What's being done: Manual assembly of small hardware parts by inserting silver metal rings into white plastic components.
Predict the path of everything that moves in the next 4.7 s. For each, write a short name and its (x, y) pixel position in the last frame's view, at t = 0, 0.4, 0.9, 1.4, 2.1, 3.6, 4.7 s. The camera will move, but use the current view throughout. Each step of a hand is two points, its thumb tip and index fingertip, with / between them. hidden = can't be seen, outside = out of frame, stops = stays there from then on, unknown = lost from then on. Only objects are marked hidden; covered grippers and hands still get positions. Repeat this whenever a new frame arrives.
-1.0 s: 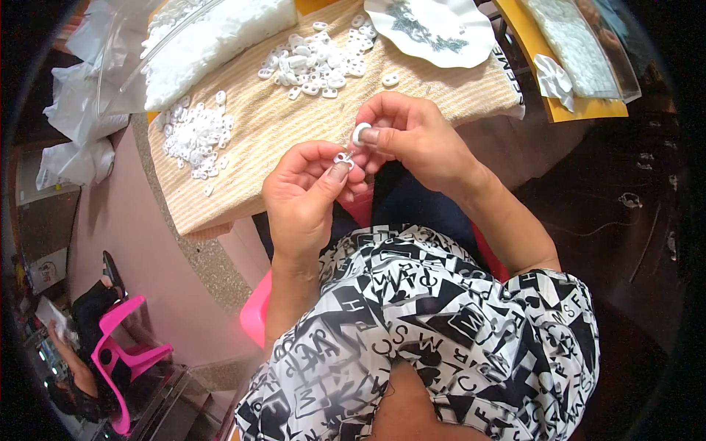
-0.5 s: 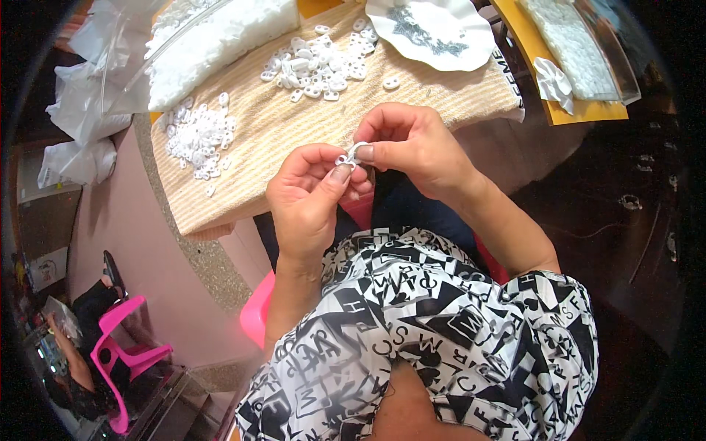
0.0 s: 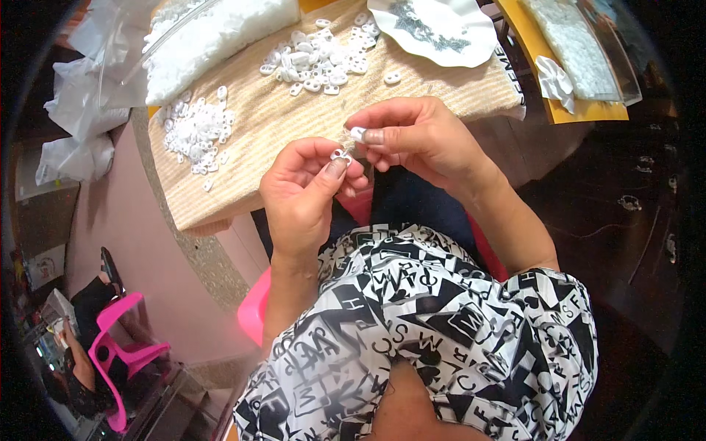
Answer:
white plastic cord-lock insert: (341, 155) (342, 157) (344, 160) (350, 167) (352, 172) (344, 161) hidden
white oval plastic cord-lock shell: (357, 135) (357, 138) (353, 146) (353, 153) (355, 161) (347, 152) hidden
left hand: (337, 161)/(337, 148) (339, 162)/(339, 149) (344, 166)/(343, 153) (350, 171)/(337, 148) (360, 177)/(351, 154) (351, 170)/(336, 139) (306, 149)/(292, 128)
right hand: (371, 136)/(352, 125) (369, 136)/(354, 126) (366, 148)/(349, 133) (363, 148)/(352, 147) (361, 162)/(358, 158) (359, 152)/(347, 144) outside

